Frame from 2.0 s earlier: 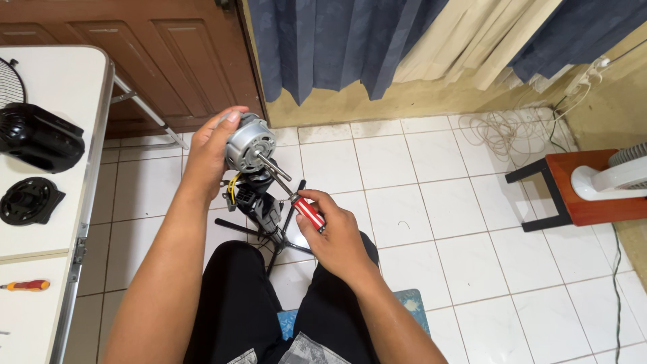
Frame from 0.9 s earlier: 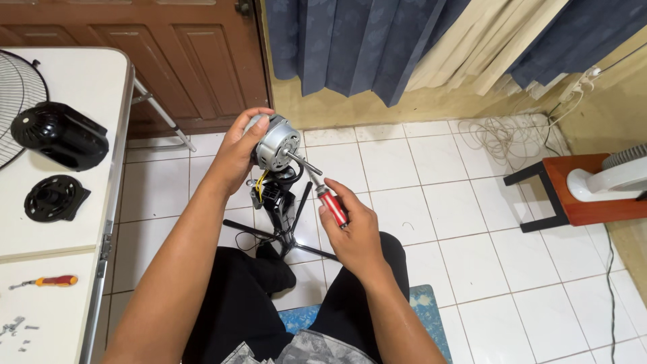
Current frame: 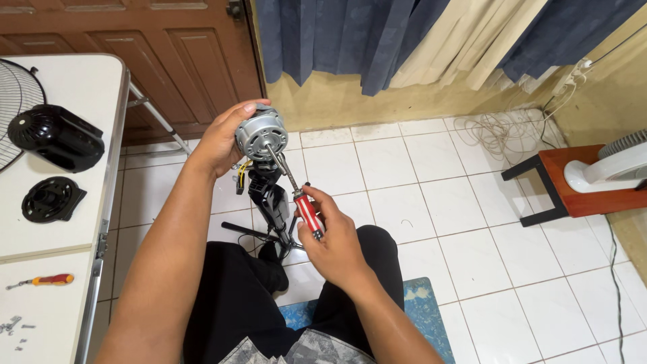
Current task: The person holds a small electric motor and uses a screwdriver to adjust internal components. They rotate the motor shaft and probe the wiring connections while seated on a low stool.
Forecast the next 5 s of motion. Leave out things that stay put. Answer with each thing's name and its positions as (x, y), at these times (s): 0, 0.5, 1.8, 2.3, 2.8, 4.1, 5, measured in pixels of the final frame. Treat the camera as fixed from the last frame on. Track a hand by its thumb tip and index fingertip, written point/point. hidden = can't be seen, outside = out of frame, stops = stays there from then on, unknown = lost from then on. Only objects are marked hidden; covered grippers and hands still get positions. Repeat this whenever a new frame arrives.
silver electric fan motor: (261, 134) (261, 137) (265, 139) (273, 142) (259, 143) (260, 139) (264, 145)
screwdriver with stars-and-stripes handle: (303, 205) (320, 210) (335, 195) (323, 207) (321, 207) (329, 195) (297, 217)
left hand: (251, 103)/(268, 103) (255, 110)/(277, 110) (255, 140)/(243, 119) (280, 154)/(280, 122) (255, 157)/(275, 120) (275, 153)/(259, 118) (257, 128)/(266, 127)
right hand: (301, 224)/(303, 186) (317, 226)/(322, 194) (329, 208)/(335, 177) (321, 220)/(323, 192) (312, 212)/(318, 195) (320, 199)/(319, 181) (293, 231)/(295, 200)

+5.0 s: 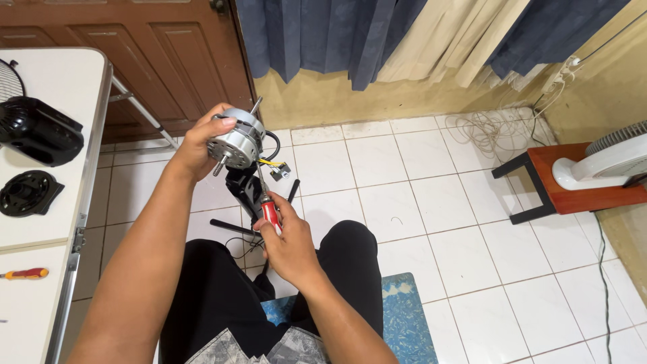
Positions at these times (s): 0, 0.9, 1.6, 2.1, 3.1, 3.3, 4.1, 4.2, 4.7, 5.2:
screwdriver with stars-and-stripes handle: (269, 209) (264, 209) (255, 203) (249, 206) (247, 212) (247, 214) (243, 216) (244, 215) (238, 215) (244, 212)
left hand: (229, 121)/(240, 120) (229, 117)/(243, 117) (227, 117)/(235, 115) (222, 113)/(234, 113) (218, 116)/(233, 116) (219, 119)/(234, 118) (216, 117)/(234, 115) (217, 117)/(234, 115) (219, 117)/(235, 115) (223, 114)/(237, 115)
right hand: (263, 223)/(268, 193) (259, 217)/(262, 189) (253, 191)/(249, 195) (254, 193)/(241, 194) (249, 195)/(241, 197) (250, 199)/(235, 205) (239, 196)/(241, 202) (232, 199)/(242, 201) (232, 195)/(238, 200) (246, 189)/(238, 189)

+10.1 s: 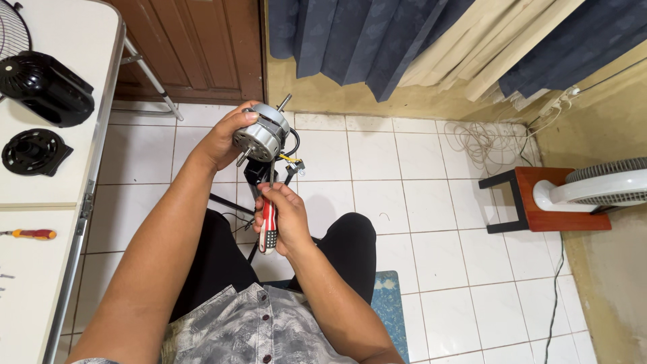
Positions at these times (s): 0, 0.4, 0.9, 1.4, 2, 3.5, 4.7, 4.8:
right hand: (266, 188)/(261, 187) (260, 191)/(256, 191) (258, 193)/(255, 192) (253, 195)/(250, 195) (253, 195)/(250, 195) (269, 189)/(261, 200) (265, 198)/(251, 193) (263, 198)/(250, 193)

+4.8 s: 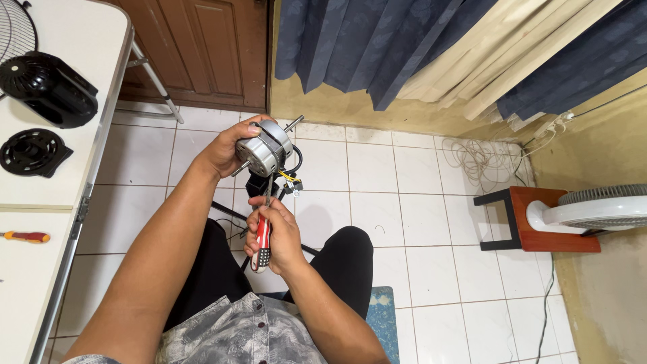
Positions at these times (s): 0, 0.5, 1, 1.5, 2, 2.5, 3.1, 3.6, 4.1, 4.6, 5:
screwdriver with stars-and-stripes handle: (264, 227) (263, 227) (265, 227) (276, 223) (284, 218) (269, 221) (273, 221) (274, 220) (274, 215) stops
left hand: (255, 127)/(275, 128) (255, 127)/(278, 128) (256, 132)/(275, 127) (258, 128)/(278, 113) (254, 122)/(272, 115) (253, 120)/(273, 117) (254, 118)/(273, 116) (257, 119)/(273, 121) (257, 122)/(272, 121) (250, 120)/(266, 119) (250, 119)/(262, 115)
right hand: (264, 208)/(252, 202) (261, 206)/(252, 204) (269, 210)/(253, 208) (275, 197)/(264, 197) (284, 199)/(273, 200) (272, 197)/(263, 197) (274, 200)/(266, 200) (275, 199)/(267, 198) (283, 198)/(264, 195) (281, 192)/(266, 192) (277, 188)/(267, 184)

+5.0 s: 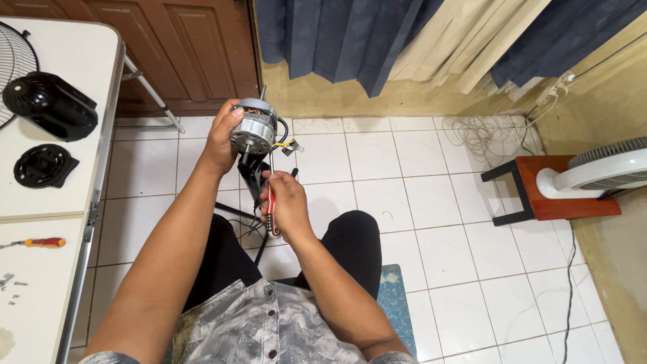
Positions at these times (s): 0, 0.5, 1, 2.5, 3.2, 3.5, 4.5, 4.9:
screwdriver with stars-and-stripes handle: (271, 199) (268, 202) (262, 201) (269, 205) (274, 200) (275, 203) (288, 171) (286, 165)
right hand: (272, 176)/(263, 174) (267, 177)/(260, 172) (263, 175)/(259, 185) (268, 180)/(258, 186) (278, 173)/(262, 179) (272, 174)/(262, 179) (286, 175)/(284, 178) (286, 176)/(291, 174)

